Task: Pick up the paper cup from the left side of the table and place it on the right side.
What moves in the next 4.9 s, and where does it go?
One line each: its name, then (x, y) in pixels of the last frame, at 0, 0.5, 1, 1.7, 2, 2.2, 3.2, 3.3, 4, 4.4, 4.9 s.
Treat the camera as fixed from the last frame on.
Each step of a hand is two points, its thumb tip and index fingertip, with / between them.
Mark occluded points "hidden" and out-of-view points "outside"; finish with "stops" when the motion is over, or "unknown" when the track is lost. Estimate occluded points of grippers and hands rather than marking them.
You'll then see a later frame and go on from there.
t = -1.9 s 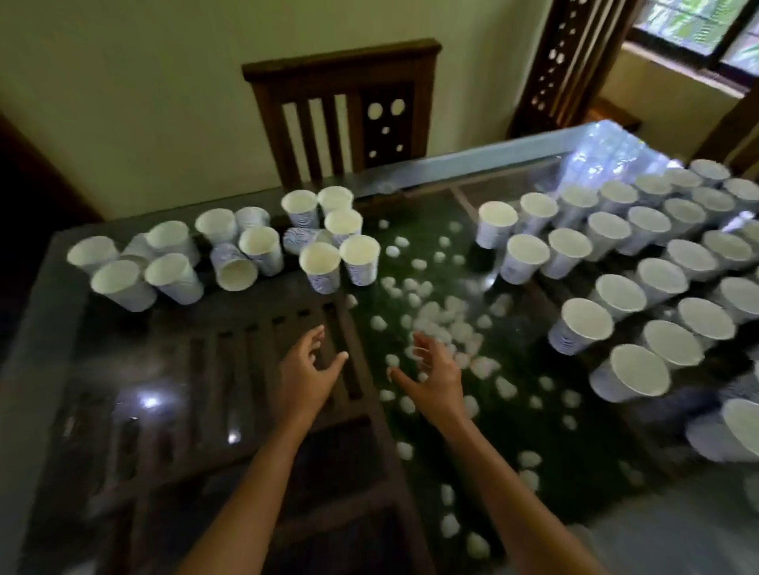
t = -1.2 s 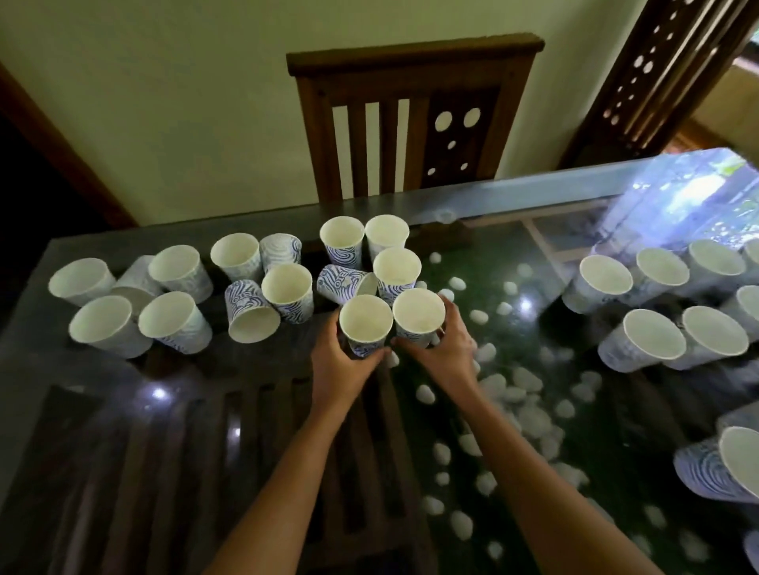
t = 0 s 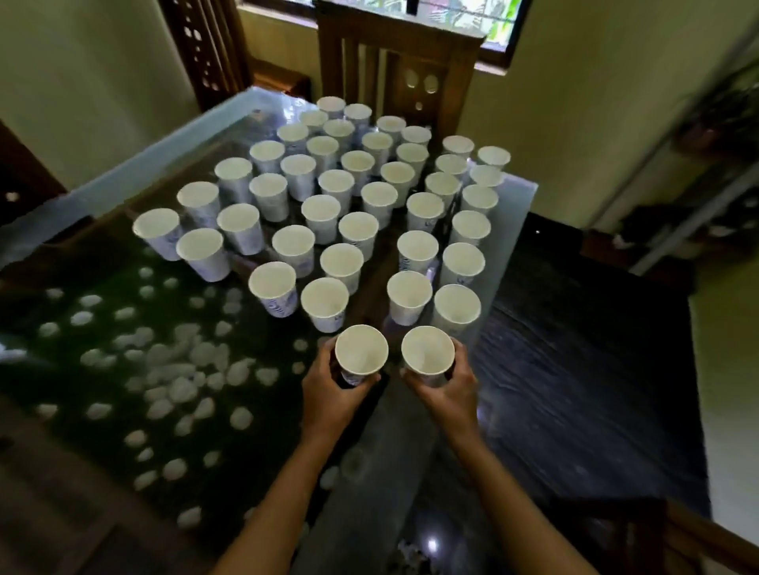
blue-patterned paper cup: (361, 353) (389, 338) stops
blue-patterned paper cup: (427, 354) (446, 358) stops
blue-patterned paper cup: outside outside outside outside outside outside outside outside outside (91, 304) (127, 270)
blue-patterned paper cup: outside outside outside outside outside outside outside outside outside (151, 299) (165, 292)
left hand: (380, 375)/(346, 336) (406, 360)/(374, 322) (318, 402)/(282, 361) outside outside outside outside outside outside (108, 306)/(58, 301) (145, 278)/(105, 271)
right hand: (402, 371)/(437, 337) (418, 374)/(455, 343) (385, 391)/(432, 347) outside outside outside outside outside outside (130, 323)/(150, 276) (145, 312)/(169, 274)

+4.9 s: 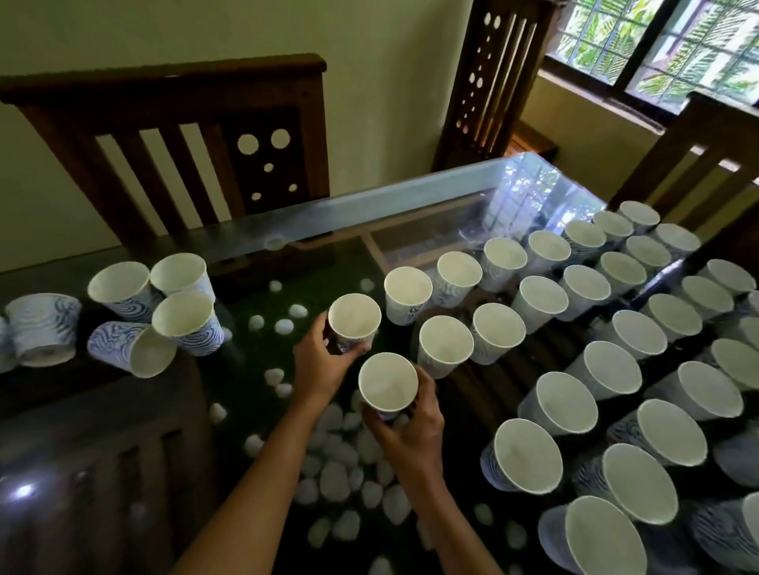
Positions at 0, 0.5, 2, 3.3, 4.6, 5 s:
blue-patterned paper cup: (130, 349) (130, 349) (130, 363) (474, 532) (478, 546) (478, 546)
blue-patterned paper cup: (189, 322) (189, 322) (201, 332) outside outside outside
left hand: (368, 344)/(335, 313) (311, 402)/(274, 362) (141, 389)/(114, 336) outside/(455, 516) outside outside
right hand: (361, 404)/(402, 365) (360, 450)/(412, 406) (179, 363)/(217, 314) outside outside/(78, 559) outside

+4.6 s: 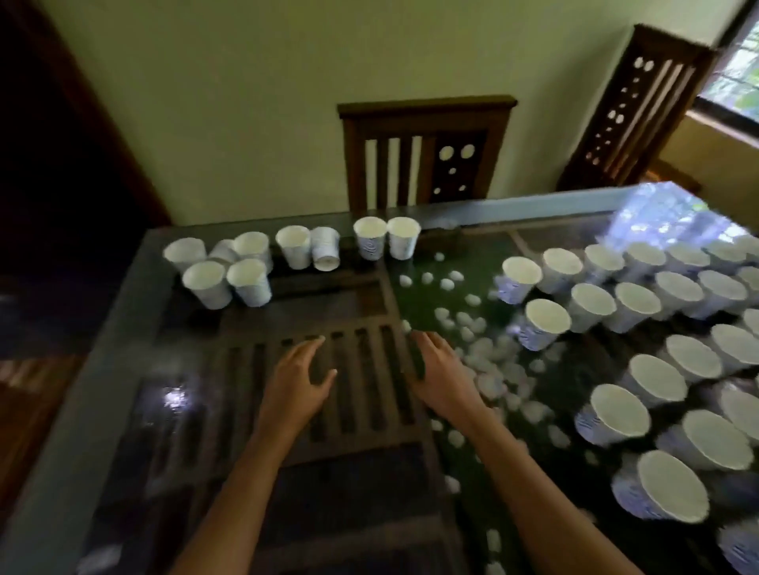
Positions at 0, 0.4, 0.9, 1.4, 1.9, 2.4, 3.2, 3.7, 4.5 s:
blue-patterned paper cup: (208, 285) (208, 285) (204, 285) (211, 296) (319, 348) (557, 487) (661, 530) (679, 543) (679, 543)
blue-patterned paper cup: (249, 282) (249, 282) (243, 280) (248, 288) (367, 344) (663, 550) outside outside outside
left hand: (333, 372)/(321, 339) (219, 321)/(201, 297) (212, 296)/(183, 276) (214, 304)/(185, 286) (329, 373)/(303, 338) (596, 547)/(561, 477) outside/(680, 522) outside/(606, 553) (147, 458)/(135, 411)
right hand: (396, 363)/(399, 331) (273, 313)/(282, 274) (228, 298)/(256, 261) (231, 304)/(250, 270) (350, 366)/(378, 326) (628, 562)/(697, 533) outside outside (210, 469)/(236, 411)

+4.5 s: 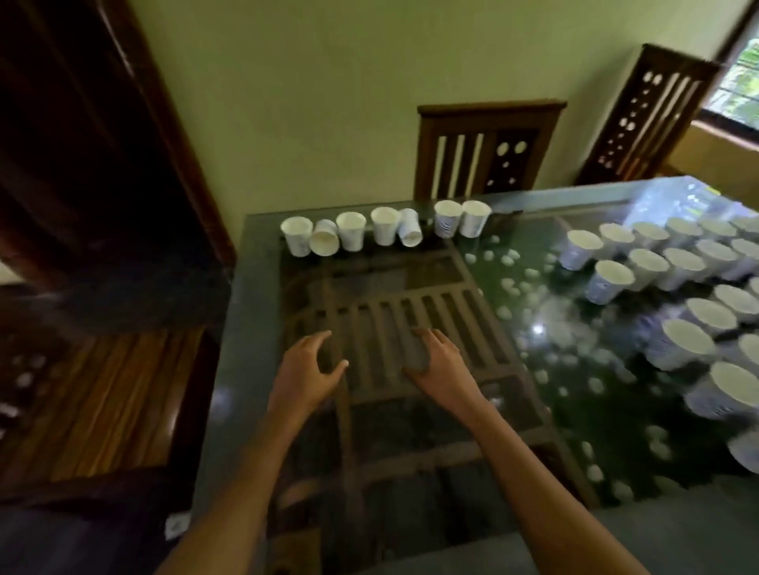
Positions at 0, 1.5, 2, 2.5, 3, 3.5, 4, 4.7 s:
blue-patterned paper cup: (298, 235) (292, 235) (289, 241) (292, 251) (373, 295) (504, 317) (539, 263) (537, 249)
blue-patterned paper cup: (324, 238) (322, 247) (320, 245) (335, 252) (426, 297) (567, 344) (576, 294) (562, 281)
left hand: (344, 358)/(326, 327) (305, 241)/(281, 226) (300, 249)/(279, 233) (304, 258)/(279, 241) (392, 316)/(364, 283) (529, 337)/(492, 299) (563, 271)/(531, 250) (549, 262)/(530, 236)
right hand: (399, 362)/(408, 323) (323, 256)/(324, 235) (307, 242)/(326, 225) (323, 261)/(338, 235) (414, 318)/(441, 285) (550, 356)/(587, 327) (567, 296)/(596, 271) (559, 275)/(582, 260)

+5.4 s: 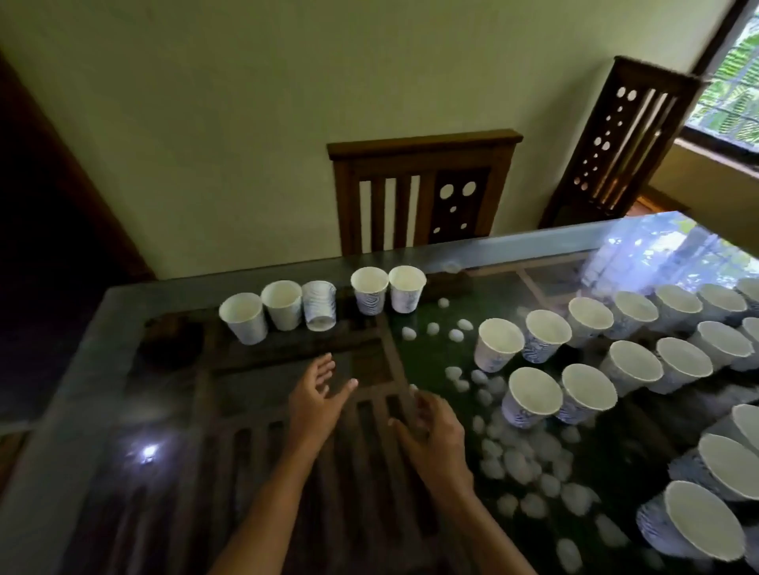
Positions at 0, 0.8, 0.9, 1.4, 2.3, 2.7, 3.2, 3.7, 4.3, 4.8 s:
blue-patterned paper cup: (244, 318) (239, 315) (237, 314) (228, 331) (249, 321) (252, 320) (234, 376) (389, 479) (624, 551) (623, 531)
blue-patterned paper cup: (282, 303) (281, 304) (281, 304) (283, 323) (298, 348) stops
blue-patterned paper cup: (319, 305) (319, 305) (319, 305) (319, 305) (308, 302) (317, 303) (344, 347) (477, 501) outside outside
left hand: (351, 381)/(329, 355) (257, 328)/(224, 302) (254, 327)/(227, 304) (247, 345)/(218, 323) (265, 334)/(236, 312) (267, 335)/(240, 314) (257, 398)/(228, 370) (406, 509)/(369, 448) outside/(589, 512) outside/(566, 489)
right hand: (387, 412)/(403, 392) (262, 314)/(289, 268) (263, 315)/(289, 269) (261, 333)/(288, 295) (293, 300)/(328, 299) (308, 313)/(329, 294) (329, 372)/(361, 333) (447, 524)/(491, 482) outside outside

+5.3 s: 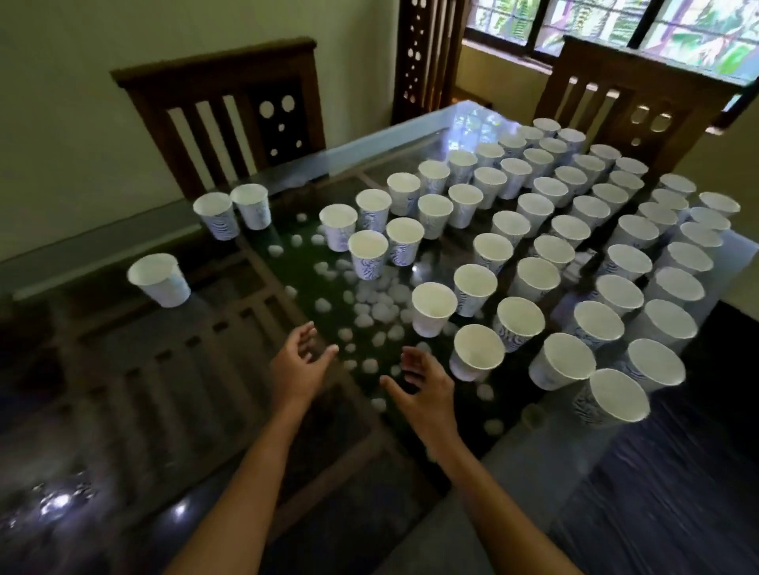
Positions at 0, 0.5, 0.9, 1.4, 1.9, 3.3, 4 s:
blue-patterned paper cup: (159, 280) (159, 280) (153, 271) (160, 237) (178, 254) (520, 390) (519, 409)
blue-patterned paper cup: (216, 215) (216, 215) (216, 215) (210, 212) (228, 222) (585, 440) (577, 458)
left hand: (335, 349)/(313, 325) (170, 308)/(127, 303) (178, 268)/(138, 266) (184, 240)/(148, 235) (210, 264)/(172, 254) (531, 417)/(496, 365) (430, 463)/(411, 413)
right hand: (380, 381)/(399, 351) (216, 294)/(231, 267) (198, 251)/(216, 228) (196, 228)/(225, 201) (221, 245)/(242, 215) (535, 452)/(575, 423) (475, 506)/(508, 467)

